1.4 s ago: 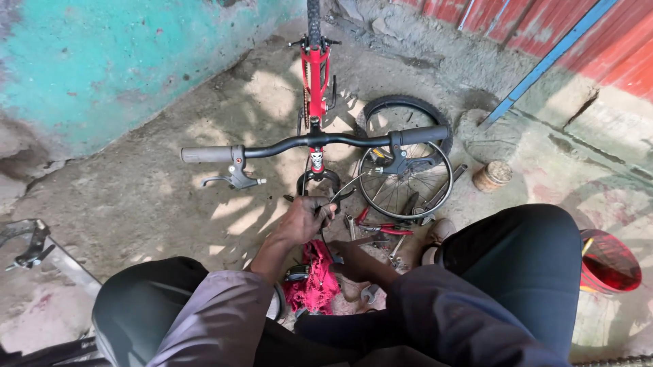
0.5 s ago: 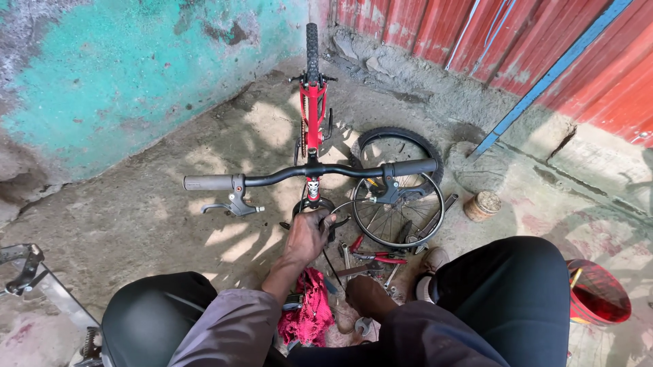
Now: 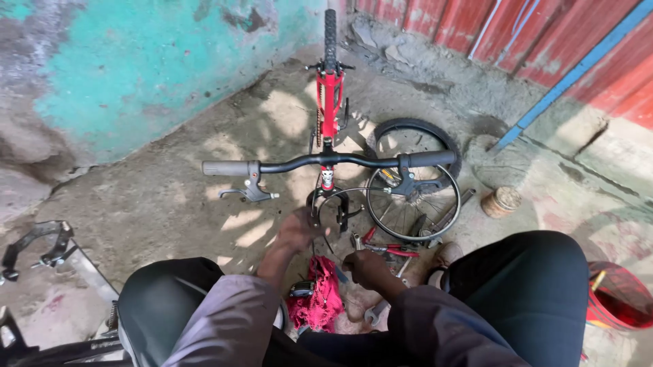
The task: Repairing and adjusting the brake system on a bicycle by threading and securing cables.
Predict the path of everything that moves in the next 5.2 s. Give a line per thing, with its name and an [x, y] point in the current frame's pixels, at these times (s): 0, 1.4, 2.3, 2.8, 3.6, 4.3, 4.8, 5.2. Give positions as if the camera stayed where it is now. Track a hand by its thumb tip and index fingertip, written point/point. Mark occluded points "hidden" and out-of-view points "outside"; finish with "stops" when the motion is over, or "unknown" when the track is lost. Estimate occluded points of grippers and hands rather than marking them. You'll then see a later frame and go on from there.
pink rag: [316, 296] [316, 296] [316, 296] [316, 296] [321, 299] [347, 251] [343, 264] [335, 236]
black brake cable: [319, 209] [300, 184] [310, 189] [316, 182] stops
left hand: [329, 232]/[320, 227] [316, 213]/[317, 221] [316, 237]/[316, 236] [312, 283]/[298, 283] [334, 297]/[333, 297] [346, 237]/[349, 246] [331, 253]/[323, 272] [334, 207]/[335, 230]
right hand: [348, 272]/[346, 266] [359, 268]/[360, 268] [394, 202]/[398, 204] [369, 206]/[372, 207] [356, 205]/[357, 202] [352, 239]/[346, 220] [343, 238]/[361, 229] [351, 228]/[355, 219]

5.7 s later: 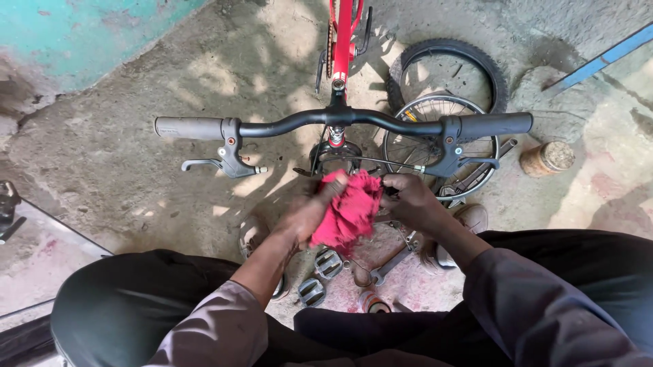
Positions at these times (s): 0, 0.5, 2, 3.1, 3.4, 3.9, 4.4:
pink rag: [348, 209] [344, 284] [347, 280] [347, 280] [347, 280] hidden hidden
left hand: [355, 198]/[343, 203] [356, 294]/[351, 265] [327, 237]/[318, 226] [358, 285]/[355, 276] [367, 252]/[360, 243] [345, 243]/[356, 235] [351, 238]/[347, 230]
right hand: [378, 200]/[377, 200] [390, 217]/[371, 212] [423, 165]/[424, 163] [456, 157]/[458, 146] [429, 190]/[428, 185] [358, 253]/[361, 252] [431, 231]/[428, 219]

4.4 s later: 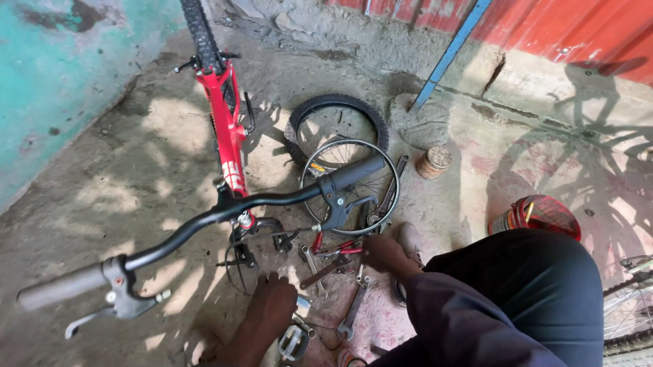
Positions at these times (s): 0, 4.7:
left hand: [295, 308]/[289, 302] [229, 289]/[225, 289]
right hand: [367, 265]/[361, 256] [315, 345]/[321, 346]

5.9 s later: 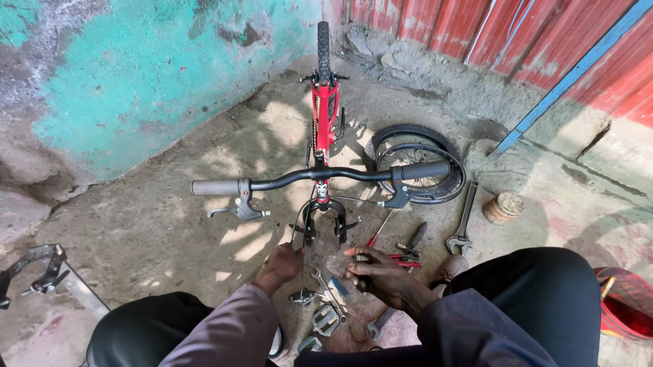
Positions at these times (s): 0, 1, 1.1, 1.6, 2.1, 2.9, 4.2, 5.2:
black brake cable: [304, 209] [319, 224] stops
metal brake cable guide tube: hidden [322, 238] [320, 239] [323, 243] [324, 241] [325, 243] [336, 240] [337, 241]
left hand: [302, 251]/[292, 257] [313, 236]/[326, 240] [312, 237]/[318, 237] [317, 244]/[328, 244] [322, 244]/[331, 245] [321, 245]/[331, 241] [334, 240]/[340, 245] [331, 238]/[340, 238]
right hand: [350, 271]/[344, 259] [340, 247]/[340, 248] [348, 245]/[344, 247] [351, 247]/[349, 249] [353, 250]/[351, 247] [355, 247]/[350, 247] [349, 243]/[351, 234] [350, 245]/[348, 244]

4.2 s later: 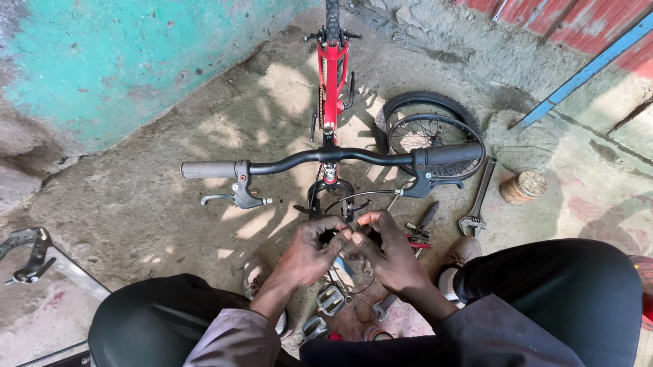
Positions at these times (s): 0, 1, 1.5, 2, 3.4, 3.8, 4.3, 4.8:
metal brake cable guide tube: [344, 231] [344, 233] [354, 213] [316, 221] [327, 225] stops
left hand: [343, 235]/[349, 240] [339, 232]/[349, 231] [316, 211]/[316, 219] [310, 216]/[298, 212] [309, 208]/[317, 204] [301, 213]/[309, 214] [306, 214]/[297, 203] [302, 209]/[307, 198]
right hand: [358, 233]/[360, 223] [359, 237]/[357, 235] [373, 223]/[370, 225] [355, 236]/[357, 242] [350, 249]/[348, 248] [350, 257]/[350, 249] [353, 252]/[354, 247] [364, 259]/[364, 232]

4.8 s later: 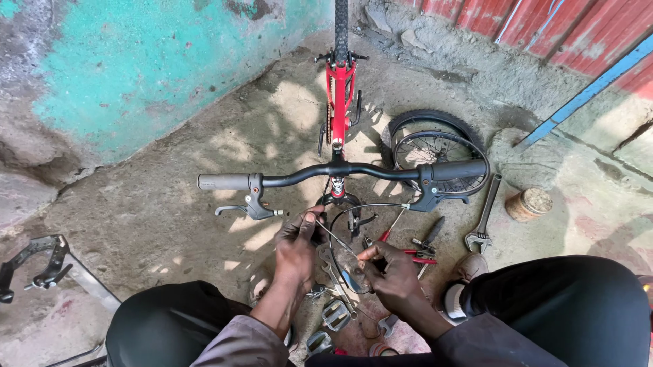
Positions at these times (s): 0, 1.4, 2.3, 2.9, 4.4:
black brake cable: [331, 226] [330, 224] [322, 209] [324, 226] [320, 201]
left hand: [315, 219]/[320, 209] [331, 221]/[335, 215] [361, 256]/[363, 283] [356, 276]/[367, 316] [328, 251]/[336, 261]
right hand: [372, 271]/[373, 244] [358, 263]/[366, 255] [427, 213]/[421, 216] [424, 218]/[416, 222] [400, 251]/[405, 260]

